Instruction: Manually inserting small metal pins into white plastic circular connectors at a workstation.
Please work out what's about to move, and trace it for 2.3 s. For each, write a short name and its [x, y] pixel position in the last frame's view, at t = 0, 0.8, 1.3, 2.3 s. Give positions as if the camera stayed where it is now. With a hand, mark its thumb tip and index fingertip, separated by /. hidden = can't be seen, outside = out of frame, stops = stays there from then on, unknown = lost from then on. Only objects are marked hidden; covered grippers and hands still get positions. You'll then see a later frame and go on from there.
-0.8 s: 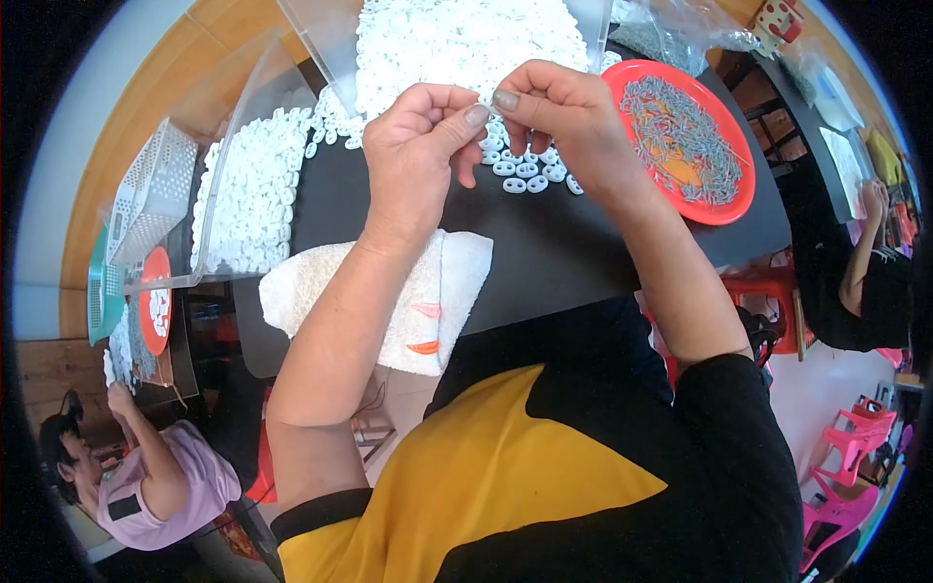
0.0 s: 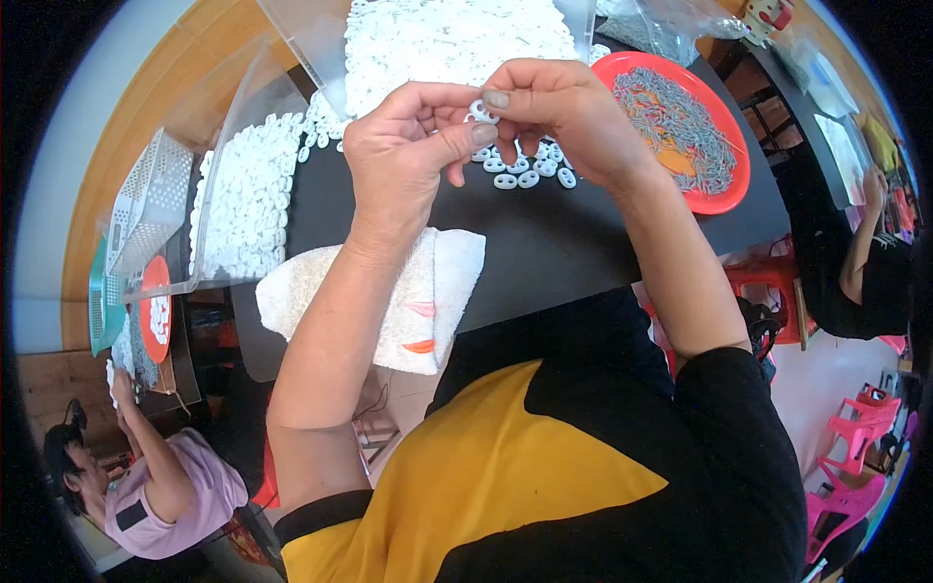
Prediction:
white oval plastic connector: [481, 111] [463, 177] [465, 169] [465, 169]
left hand: [486, 124]/[477, 95] [424, 97]/[429, 99] [447, 101]/[453, 108] [443, 99]/[447, 106]
right hand: [495, 97]/[488, 118] [475, 160]/[477, 158] [487, 92]/[490, 87] [472, 99]/[474, 106]

